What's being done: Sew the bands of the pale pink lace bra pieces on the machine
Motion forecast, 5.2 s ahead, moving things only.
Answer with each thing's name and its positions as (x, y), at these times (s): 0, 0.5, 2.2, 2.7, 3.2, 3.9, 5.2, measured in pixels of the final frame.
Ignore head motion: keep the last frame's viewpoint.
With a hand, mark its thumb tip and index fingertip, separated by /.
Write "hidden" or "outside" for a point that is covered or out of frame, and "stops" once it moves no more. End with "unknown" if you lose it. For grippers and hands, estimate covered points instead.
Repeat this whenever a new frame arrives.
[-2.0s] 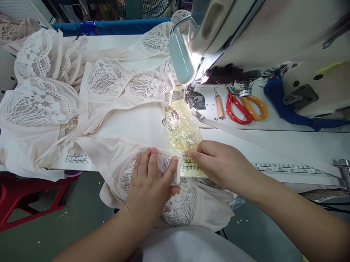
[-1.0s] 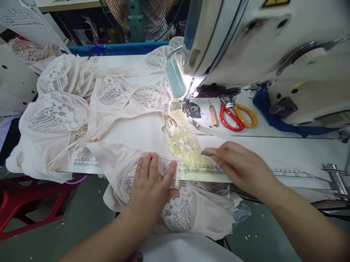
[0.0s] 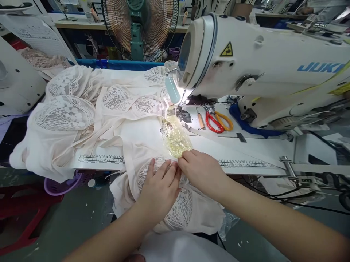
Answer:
pale pink lace bra piece: (156, 182) (156, 179) (165, 181) (161, 182) (156, 181) stops
pale elastic strip: (179, 159) (180, 149) hidden (175, 144) (185, 163) hidden (256, 207)
left hand: (180, 185)/(182, 170) (177, 189)/(181, 172) (157, 166)/(158, 167) (150, 150)/(153, 141) (158, 146)/(159, 133) (159, 149)/(159, 135) (158, 145)/(158, 133)
right hand: (187, 164)/(184, 170) (194, 141)/(195, 146) unknown

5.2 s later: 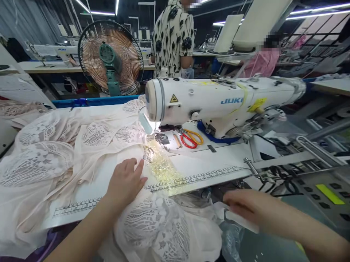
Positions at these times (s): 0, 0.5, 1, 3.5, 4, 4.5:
pale pink lace bra piece: (148, 218) (145, 209) (151, 235) (133, 228) outside (138, 253)
red and orange scissors: (189, 138) hidden hidden (155, 234) (130, 189) (143, 175)
pale elastic strip: (238, 218) (228, 225) hidden hidden hidden hidden
left hand: (143, 175)/(142, 162) (172, 221)/(153, 198) (135, 210)/(138, 193) (120, 217)/(116, 205) (87, 244)/(87, 221) (74, 229)/(108, 209)

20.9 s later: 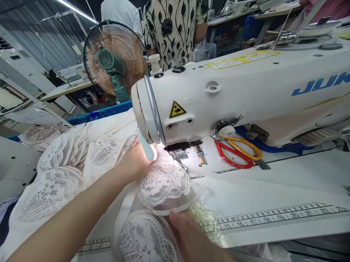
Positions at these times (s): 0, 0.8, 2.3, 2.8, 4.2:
pale pink lace bra piece: (159, 200) (157, 202) (156, 195) (154, 194) (151, 212)
left hand: (158, 160)/(160, 157) (165, 173)/(172, 165) (163, 180)/(168, 158) (156, 175)/(169, 164) (169, 196)/(173, 183)
right hand: (169, 209)/(148, 217) (169, 208)/(144, 194) (167, 210)/(145, 192) (167, 209)/(142, 195) (179, 191)/(176, 195)

